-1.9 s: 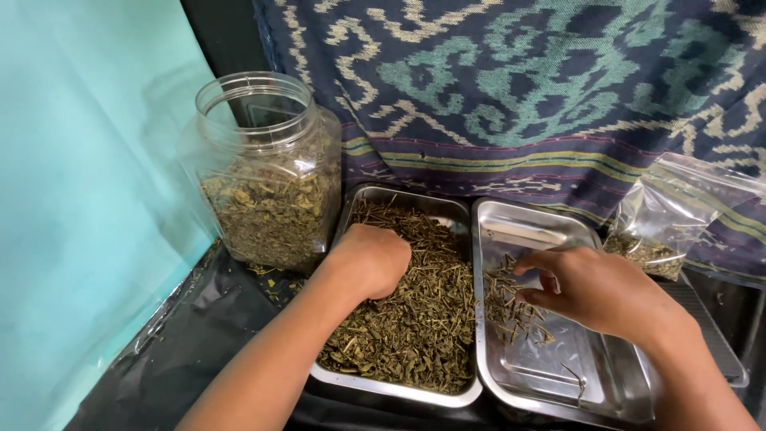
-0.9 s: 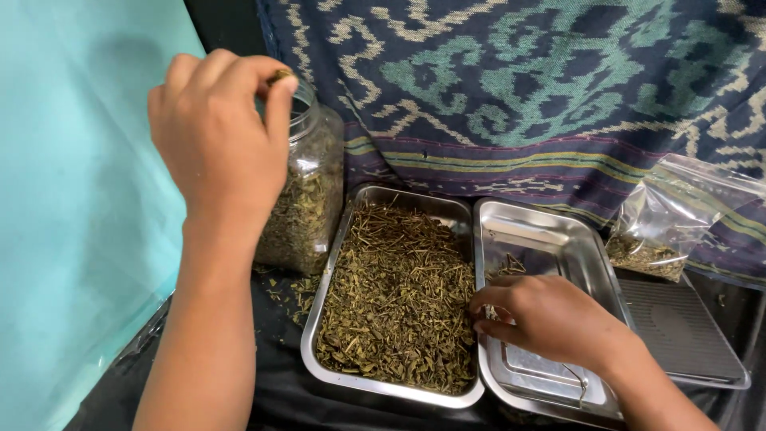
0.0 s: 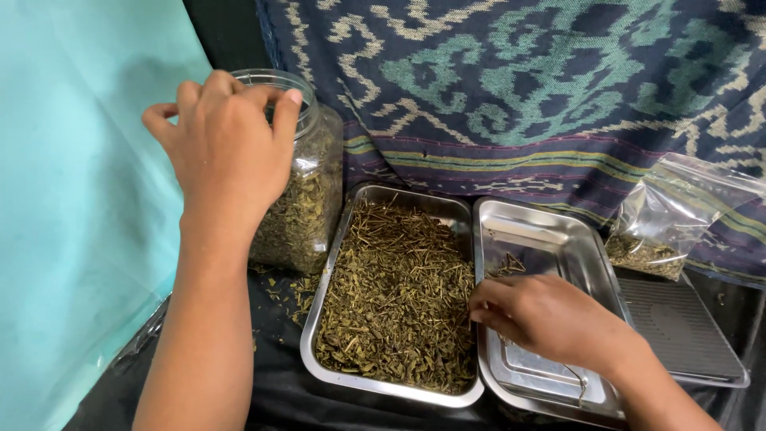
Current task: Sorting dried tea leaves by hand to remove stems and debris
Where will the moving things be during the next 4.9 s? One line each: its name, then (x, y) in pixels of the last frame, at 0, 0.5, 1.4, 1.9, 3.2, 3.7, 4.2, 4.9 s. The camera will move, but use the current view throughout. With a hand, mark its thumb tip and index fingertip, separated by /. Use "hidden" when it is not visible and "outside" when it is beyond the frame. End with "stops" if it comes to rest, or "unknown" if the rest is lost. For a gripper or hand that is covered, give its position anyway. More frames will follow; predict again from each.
pinch of dried tea leaves: hidden hidden hidden hidden (362, 124) (271, 95) hidden hidden
left hand: (289, 94)/(282, 107) (402, 181)/(393, 178) (381, 252)/(382, 269) (401, 278)/(401, 276) (378, 128)/(366, 111) (275, 97)/(272, 96) (268, 99)/(273, 122) (387, 253)/(399, 237)
right hand: (474, 318)/(480, 313) (497, 301)/(497, 283) (484, 312)/(477, 293) (474, 288)/(464, 256) (492, 277)/(506, 279) (472, 311)/(481, 304) (492, 299)/(512, 304) (514, 296)/(516, 299)

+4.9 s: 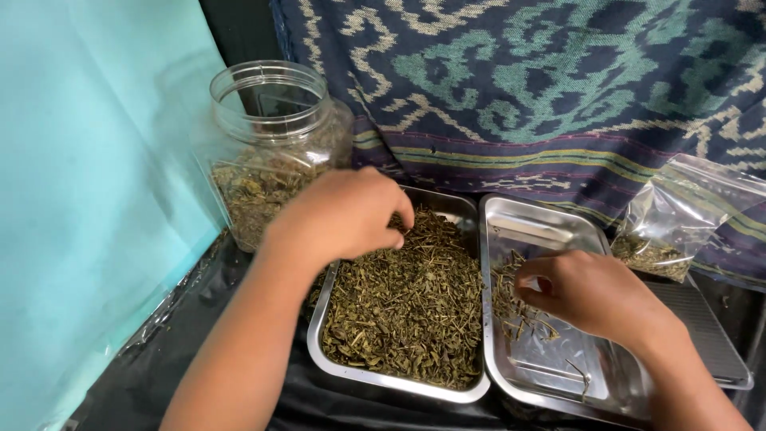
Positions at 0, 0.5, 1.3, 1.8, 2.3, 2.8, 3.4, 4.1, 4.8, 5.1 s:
pinch of dried tea leaves: hidden hidden hidden hidden hidden hidden hidden (423, 197) (290, 78) (271, 95)
small bunch of brown tea stems: hidden hidden hidden (436, 233) (436, 230) (461, 233) (536, 264) hidden hidden hidden
left hand: (397, 248)/(409, 232) (384, 248)/(387, 248) (404, 226)/(394, 243) (410, 230)/(395, 238) (408, 271)/(402, 268) (411, 255)/(401, 271) (394, 235)/(392, 254) (426, 204)/(415, 207) (301, 79)/(295, 77) (275, 88)/(281, 97)
right hand: (522, 294)/(523, 296) (511, 289)/(501, 273) (425, 244)/(433, 236) (445, 246)/(441, 243) (444, 241)/(441, 239) (470, 246)/(469, 244) (548, 271)/(538, 271) (544, 270)/(531, 260) (534, 273)/(526, 256) (529, 277)/(522, 259)

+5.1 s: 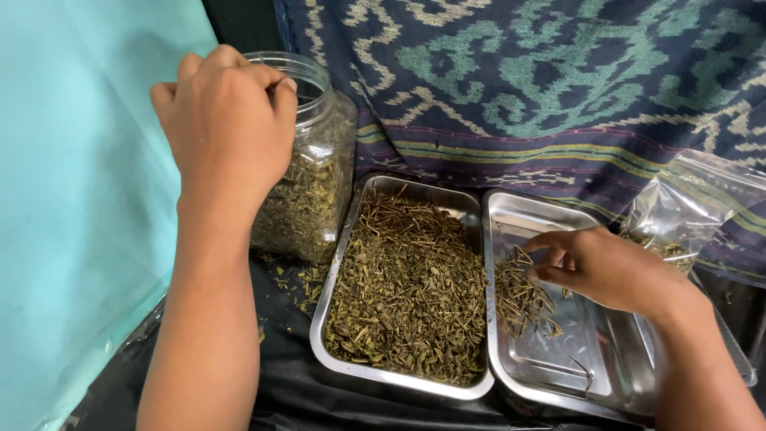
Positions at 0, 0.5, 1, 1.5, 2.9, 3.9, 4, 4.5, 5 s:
small bunch of brown tea stems: hidden hidden hidden hidden (439, 212) (563, 259) (557, 261) hidden hidden
left hand: (279, 79)/(284, 89) (319, 91)/(301, 127) (420, 203)/(423, 193) (406, 281)/(399, 268) (405, 259)/(400, 259) (395, 255)/(395, 266) (395, 255)/(393, 266) (396, 247)/(393, 264) (394, 280)/(389, 250)
right hand: (534, 273)/(527, 254) (525, 280)/(516, 257) (502, 300)/(490, 273) (485, 267)/(473, 247) (448, 218)/(442, 217) (561, 270)/(575, 285) (563, 270)/(560, 280) (565, 267)/(555, 272) (565, 270)/(550, 253)

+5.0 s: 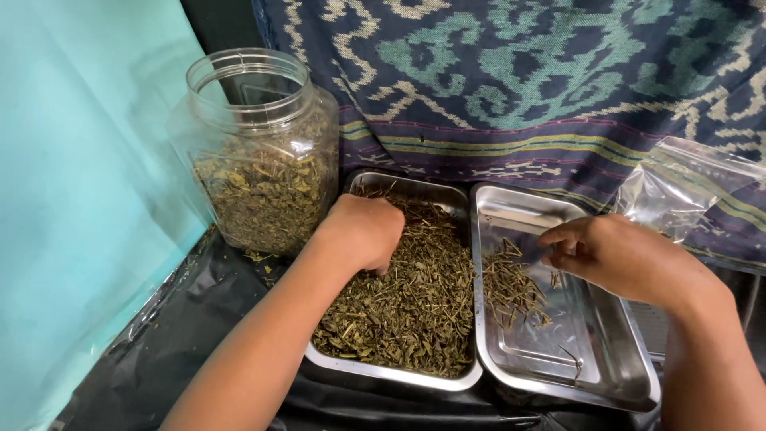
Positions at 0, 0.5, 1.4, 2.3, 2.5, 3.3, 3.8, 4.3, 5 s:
pinch of dried tea leaves: hidden hidden hidden (267, 62) (242, 72) hidden hidden hidden hidden
left hand: (383, 277)/(377, 247) (380, 243)/(379, 257) (423, 253)/(406, 244) (283, 64)/(264, 58) (252, 75)/(243, 84) (275, 52)/(285, 52) (385, 256)/(394, 244) (353, 230)/(355, 244) (354, 246)/(358, 257)
right hand: (551, 261)/(537, 245) (546, 268)/(530, 244) (522, 278)/(509, 254) (518, 280)/(506, 252) (519, 281)/(502, 251) (519, 280)/(505, 252) (518, 283)/(504, 254) (514, 285)/(501, 256) (511, 285)/(498, 258)

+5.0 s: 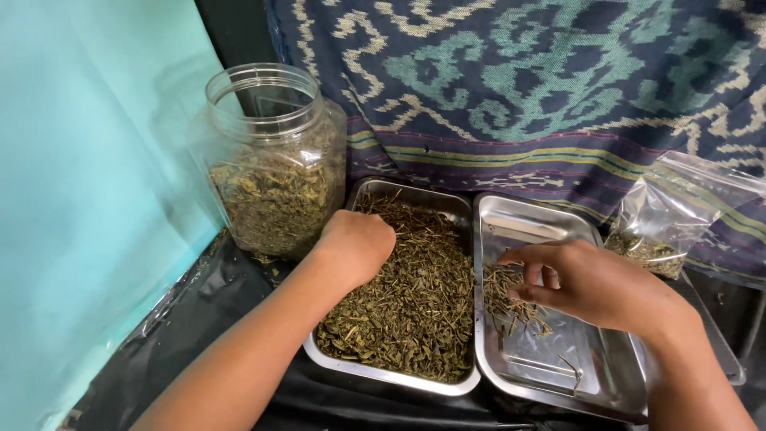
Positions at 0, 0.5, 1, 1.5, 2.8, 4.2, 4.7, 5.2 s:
thin tea stem: hidden hidden hidden hidden hidden hidden (439, 294) (460, 268)
left hand: (358, 250)/(362, 261) (375, 238)/(375, 249) (407, 248)/(408, 254) (412, 256)/(386, 258) (440, 280)/(427, 294) (407, 281)/(406, 269) (418, 270)/(408, 280) (445, 266)/(440, 272)
right hand: (510, 291)/(498, 265) (513, 292)/(498, 263) (515, 292)/(501, 264) (515, 291)/(505, 261) (478, 309)/(472, 285) (434, 328)/(450, 313) (451, 302)/(452, 298) (467, 276)/(471, 266)

